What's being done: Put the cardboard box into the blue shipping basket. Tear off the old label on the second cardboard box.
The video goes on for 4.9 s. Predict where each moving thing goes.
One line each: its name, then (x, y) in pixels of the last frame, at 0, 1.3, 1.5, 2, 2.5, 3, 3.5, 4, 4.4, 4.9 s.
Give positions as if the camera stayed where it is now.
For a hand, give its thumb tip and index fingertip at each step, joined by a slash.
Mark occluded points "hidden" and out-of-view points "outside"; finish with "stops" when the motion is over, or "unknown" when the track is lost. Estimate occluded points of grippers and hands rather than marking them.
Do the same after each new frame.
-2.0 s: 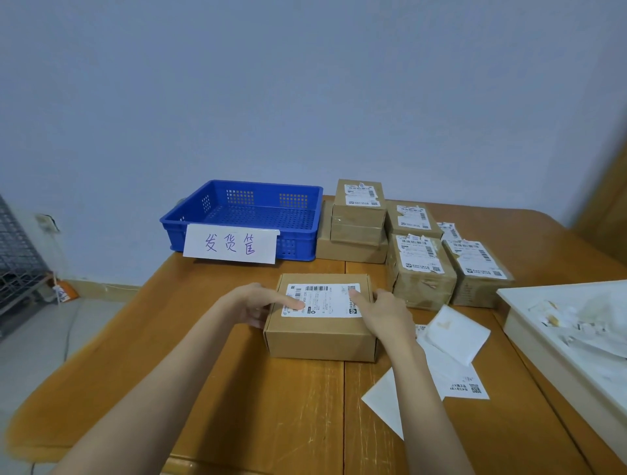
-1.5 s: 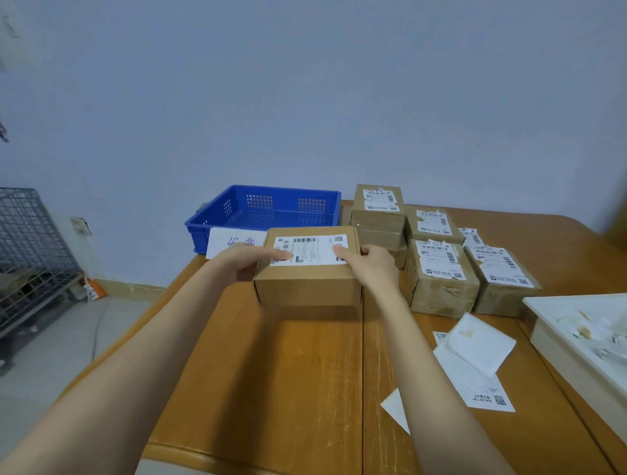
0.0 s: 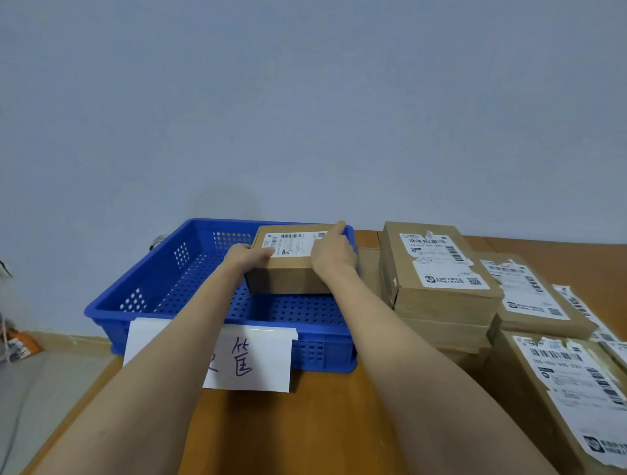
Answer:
tall taped cardboard box: (438, 282) (438, 286) (434, 285) (460, 314) outside outside outside outside outside outside
old torn shipping label: (441, 260) (440, 260) (439, 260) (466, 278) outside outside outside outside outside outside
left hand: (274, 249)/(259, 252) (419, 239)/(394, 261) (421, 272)/(396, 284) (437, 290)/(389, 286) outside outside outside/(368, 440) (371, 473)/outside (366, 473)/outside (364, 472)/outside
right hand: (323, 245)/(340, 231) (464, 227)/(494, 237) (445, 259)/(459, 268) (480, 275)/(507, 283) (489, 458)/(504, 437) outside outside/(507, 467) outside outside outside

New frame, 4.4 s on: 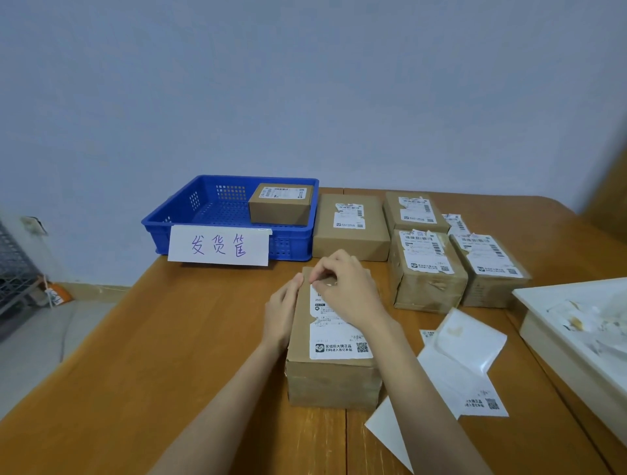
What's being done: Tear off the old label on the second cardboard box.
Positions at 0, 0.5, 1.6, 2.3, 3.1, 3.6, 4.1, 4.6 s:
right hand: (314, 279)/(309, 281) (315, 278)/(311, 284) (321, 280)/(315, 280) (312, 291)/(306, 296) (321, 288)/(321, 295) (326, 279)/(325, 283) (329, 281)/(327, 282) (328, 284)/(329, 287)

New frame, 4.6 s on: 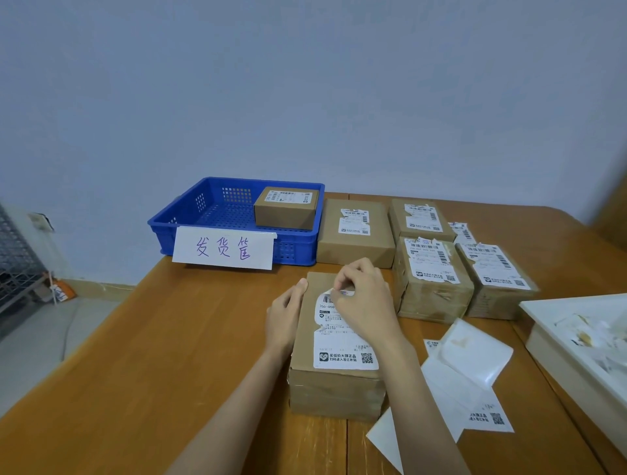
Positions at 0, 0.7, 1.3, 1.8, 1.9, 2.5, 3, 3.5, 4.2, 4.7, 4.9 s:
right hand: (332, 291)/(333, 293) (331, 295)/(327, 291) (355, 290)/(345, 285) (357, 288)/(346, 283) (364, 291)/(351, 266) (365, 294)/(358, 276) (369, 288)/(368, 276) (368, 284)/(368, 283) (338, 294)/(334, 296) (337, 305)/(322, 307) (334, 307)/(328, 309)

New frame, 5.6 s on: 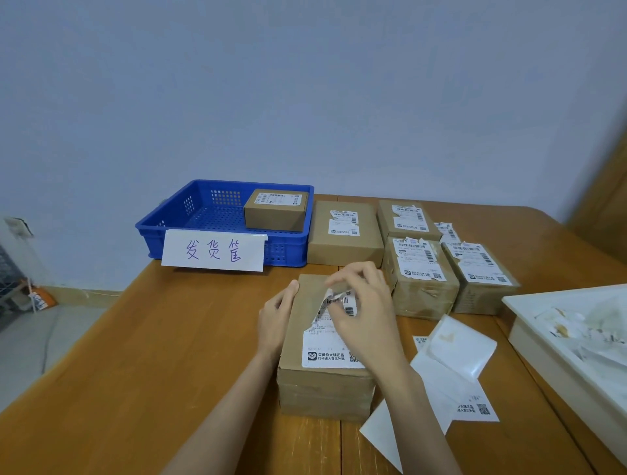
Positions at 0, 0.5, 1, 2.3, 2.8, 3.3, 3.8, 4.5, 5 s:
old torn shipping label: (326, 334) (317, 340) (319, 340) (326, 322) (332, 319) (331, 335) (330, 321) stops
right hand: (331, 301)/(325, 293) (313, 295)/(325, 325) (312, 284)/(327, 332) (308, 328)/(316, 337) (298, 316)/(332, 354) (335, 309)/(344, 332) (312, 335)/(325, 353) (310, 337)/(324, 356) (316, 346)/(324, 353)

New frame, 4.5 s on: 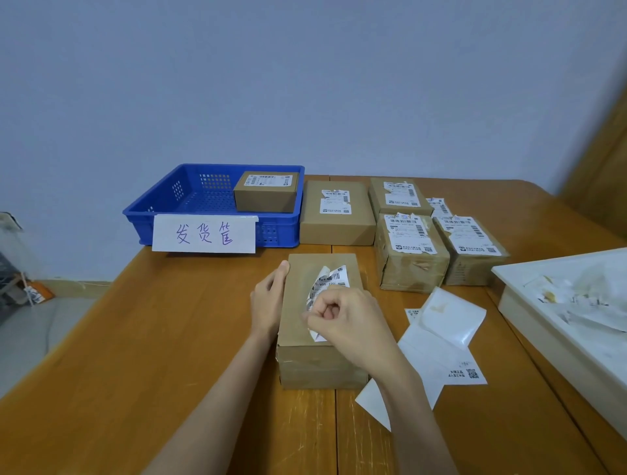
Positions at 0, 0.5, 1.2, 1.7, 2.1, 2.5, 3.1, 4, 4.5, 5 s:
right hand: (302, 312)/(316, 329) (308, 320)/(315, 326) (310, 306)/(322, 314) (316, 302)/(324, 312) (296, 304)/(316, 308) (297, 301)/(320, 310) (319, 314)/(331, 308) (327, 321)/(337, 325) (357, 285)/(352, 275) (340, 274)/(337, 274)

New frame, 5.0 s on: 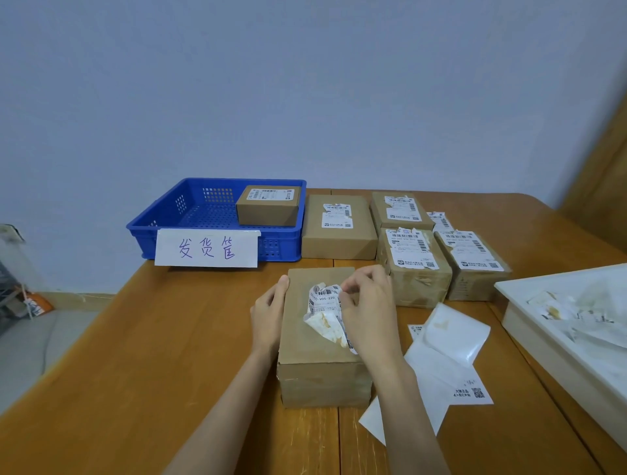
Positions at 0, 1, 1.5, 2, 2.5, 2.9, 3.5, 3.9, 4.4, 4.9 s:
right hand: (343, 290)/(340, 290) (350, 296)/(346, 304) (362, 285)/(359, 294) (344, 297)/(343, 306) (345, 306)/(345, 307) (339, 300)/(334, 306) (344, 305)/(345, 312) (333, 299)/(335, 309) (352, 314)/(349, 318) (332, 348)/(341, 341)

